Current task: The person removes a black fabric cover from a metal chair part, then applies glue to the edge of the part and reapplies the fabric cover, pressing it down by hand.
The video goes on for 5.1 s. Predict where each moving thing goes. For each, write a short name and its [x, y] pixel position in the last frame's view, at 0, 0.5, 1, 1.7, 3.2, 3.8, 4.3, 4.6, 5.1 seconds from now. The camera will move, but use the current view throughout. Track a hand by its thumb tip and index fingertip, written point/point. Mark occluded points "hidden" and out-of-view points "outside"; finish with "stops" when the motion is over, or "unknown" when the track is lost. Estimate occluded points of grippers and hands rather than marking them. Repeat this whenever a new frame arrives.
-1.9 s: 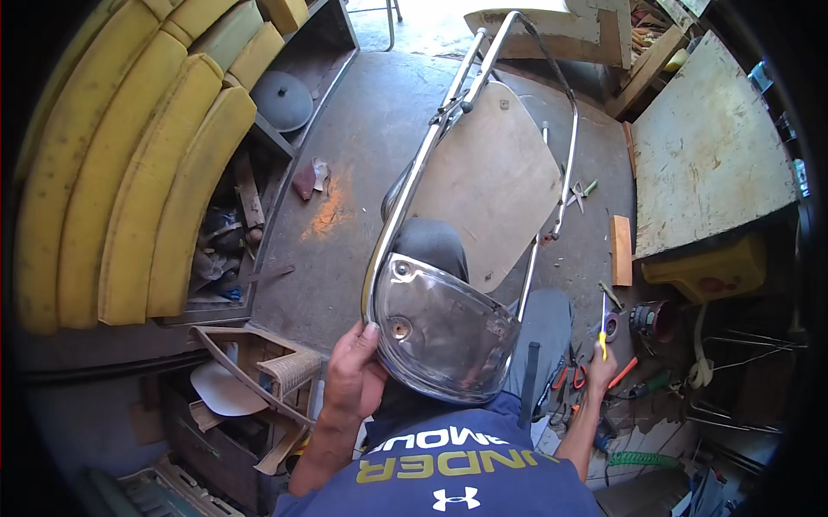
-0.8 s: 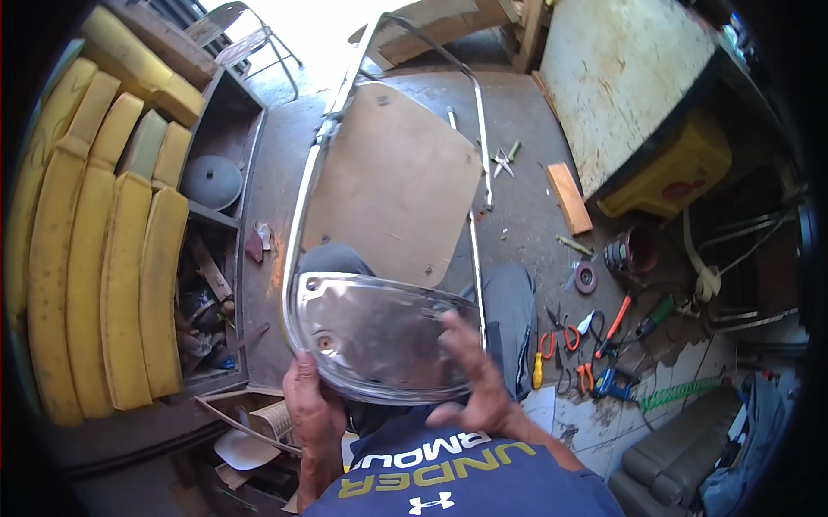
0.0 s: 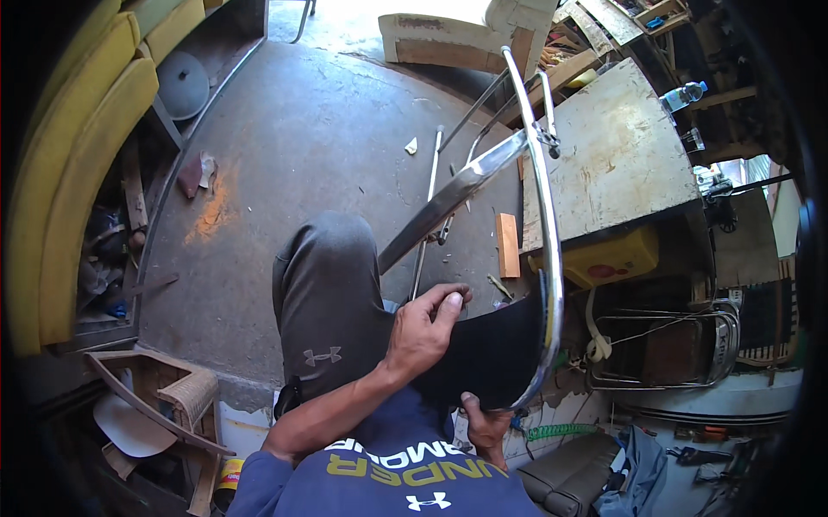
chrome folding chair: [481, 220] [489, 233] [493, 234] [478, 237] [485, 234] [485, 235] [484, 236] [489, 244] [492, 238]
left hand: [456, 295]/[464, 288] [563, 299]/[573, 302] [561, 294]/[558, 317] [457, 276]/[468, 298] [521, 418]/[543, 406] [530, 421]/[557, 414] [525, 428]/[548, 416] [519, 429]/[541, 418] [498, 335]/[495, 316]
right hand: [466, 399]/[478, 374] [479, 402]/[495, 381] [536, 365]/[583, 347] [537, 365]/[575, 343] [562, 300]/[574, 304] [563, 311]/[584, 319] [555, 315]/[583, 315] [547, 330]/[577, 316] [535, 335]/[568, 332]

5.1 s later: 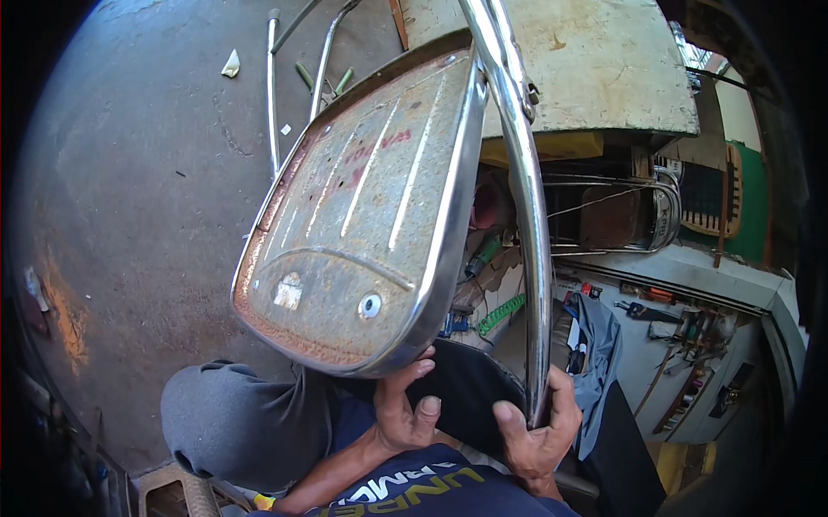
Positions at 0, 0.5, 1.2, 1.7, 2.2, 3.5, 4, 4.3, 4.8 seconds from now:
chrome folding chair: [388, 220] [393, 222] [381, 207] [383, 213] [381, 214] [426, 199] [315, 231] [309, 225] [295, 243]
yellow-handled screwdriver: hidden hidden hidden hidden hidden [372, 330] [404, 314] [460, 401] [464, 417]
left hand: [443, 403]/[429, 364] [469, 407]/[462, 356] [476, 385]/[476, 342] [489, 396]/[487, 361] [486, 391]/[489, 369] [476, 466]/[424, 388] [374, 469]/[286, 432] [359, 453]/[328, 426] [367, 443]/[344, 426]
right hand: [493, 404]/[533, 371] [570, 385]/[526, 362] [550, 405]/[532, 362] [513, 423]/[536, 366] [516, 419]/[532, 363] [377, 318]/[379, 316] [417, 334]/[413, 318] [478, 409]/[483, 388] [486, 422]/[491, 404]

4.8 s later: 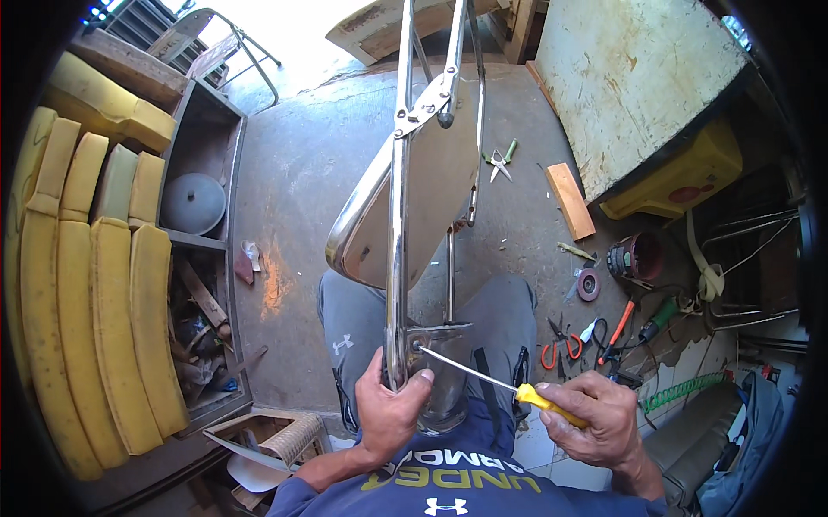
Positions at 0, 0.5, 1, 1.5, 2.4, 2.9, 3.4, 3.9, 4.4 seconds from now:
chrome folding chair: [414, 213] [432, 214] [426, 213] [422, 217] [410, 216] [411, 221] [412, 221] [412, 210] [413, 224]
yellow-handled screwdriver: [517, 390] [539, 358] [529, 370] [542, 341] [577, 280] [567, 267] [534, 263] [525, 330] [506, 337]
left hand: [427, 370]/[420, 353] [457, 364]/[446, 346] [453, 357]/[442, 343] [454, 349]/[444, 334] [450, 334]/[440, 318] [423, 328]/[434, 322] [400, 329]/[420, 321] [394, 324]/[419, 319] [379, 331]/[406, 327]
right hand: [544, 416]/[545, 385] [584, 362]/[580, 359] [562, 395]/[545, 352] [546, 356]/[553, 325] [481, 318]/[495, 308] [472, 316]/[479, 302] [451, 314]/[446, 301] [422, 327]/[427, 310] [405, 314]/[417, 300]

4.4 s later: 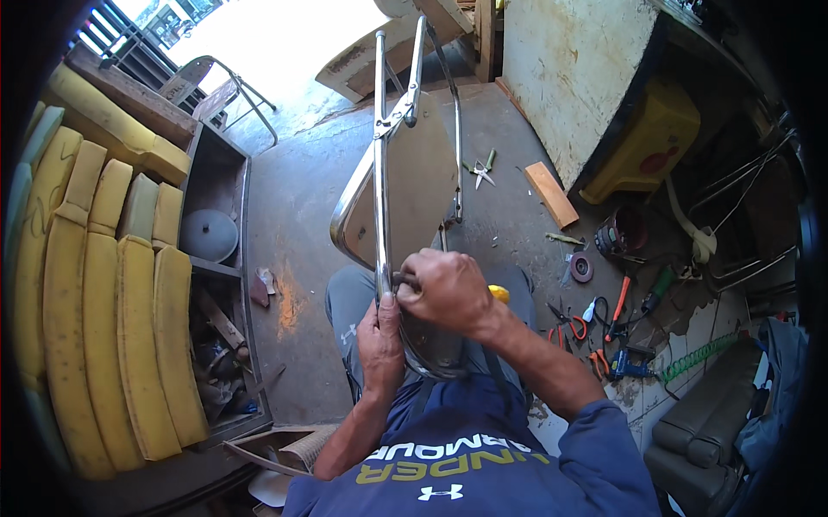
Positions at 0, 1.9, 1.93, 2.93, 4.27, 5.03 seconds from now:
chrome folding chair: [401, 207] [412, 197] [412, 196] [411, 199] [377, 229] [369, 234]
yellow-handled screwdriver: [494, 295] [497, 285] [498, 285] [501, 279] [548, 300] [548, 300]
orange-handled claw hammer: [618, 305] [618, 305] [618, 305] [618, 305] [529, 288] [385, 284]
left hand: [382, 296]/[407, 299] [387, 294]/[406, 298] [388, 293]/[408, 297] [394, 291]/[409, 288] [327, 317]/[324, 316] [338, 314]/[333, 313]
right hand: [403, 284]/[412, 272] [412, 289]/[411, 274] [414, 290]/[413, 275] [415, 295]/[414, 278] [532, 306]/[535, 295] [425, 314]/[406, 281]

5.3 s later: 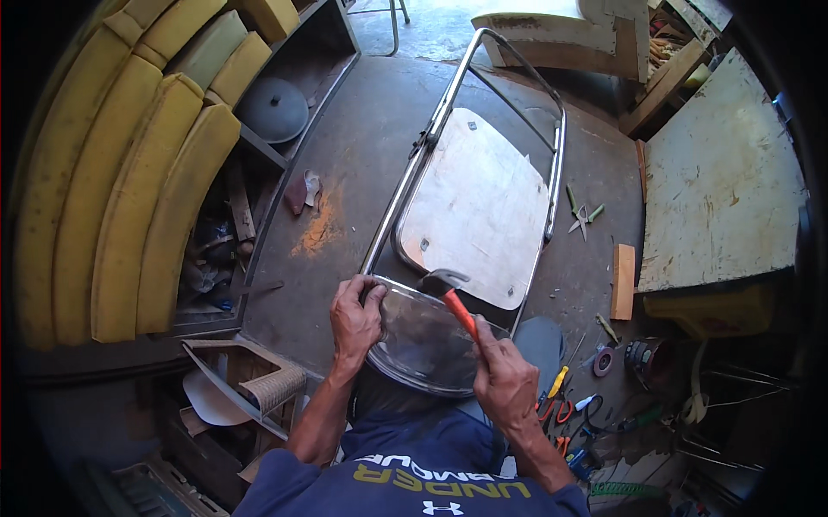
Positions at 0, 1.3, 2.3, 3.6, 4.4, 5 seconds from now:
yellow-handled screwdriver: [561, 375] [561, 375] [543, 364] [556, 338] [560, 348] [563, 362]
orange-handled claw hammer: [463, 314] [566, 416] [555, 428] stops
left hand: [380, 284]/[376, 279] [376, 274]/[375, 261] [504, 324]/[490, 320] [527, 345]/[540, 328] [538, 349]/[544, 344] [514, 327]/[529, 320]
right hand: [482, 353]/[483, 316] [558, 422]/[567, 419] [558, 376]/[562, 369] [565, 348]/[570, 337] [581, 355]/[586, 344] [581, 377]/[583, 368]

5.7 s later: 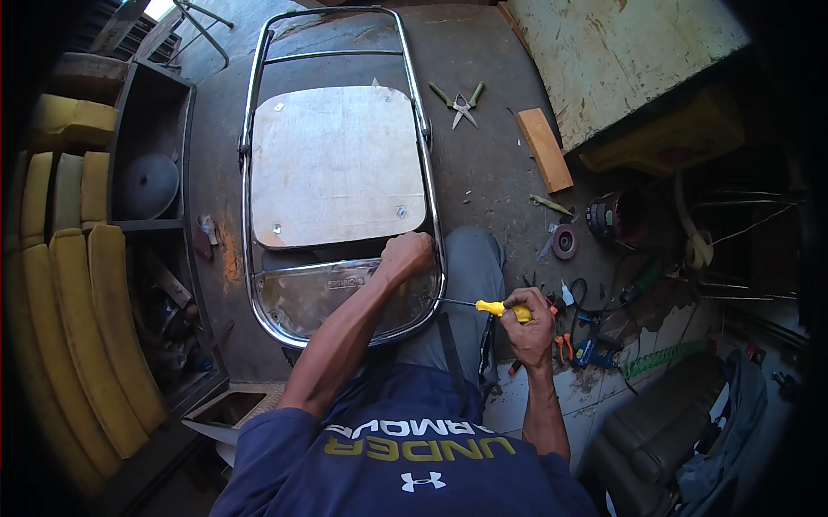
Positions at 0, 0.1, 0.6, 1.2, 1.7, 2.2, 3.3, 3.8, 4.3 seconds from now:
yellow-handled screwdriver: [484, 306] [484, 306] [480, 304] [477, 301] [486, 301] [489, 314] [491, 275] [483, 274] [491, 265]
left hand: [426, 261]/[428, 250] [426, 260]/[427, 251] [461, 315]/[469, 301] [461, 305]/[465, 297] [472, 309]/[473, 302] [472, 311]/[470, 306] [427, 252]/[437, 247] [418, 255]/[426, 252] [436, 259]/[451, 251]
right hand: [507, 312]/[510, 303] [509, 312]/[511, 303] [506, 307]/[507, 301] [506, 308]/[500, 292] [511, 315]/[506, 299] [514, 322]/[514, 300] [513, 280]/[513, 272] [506, 276]/[505, 266] [513, 255]/[516, 266]

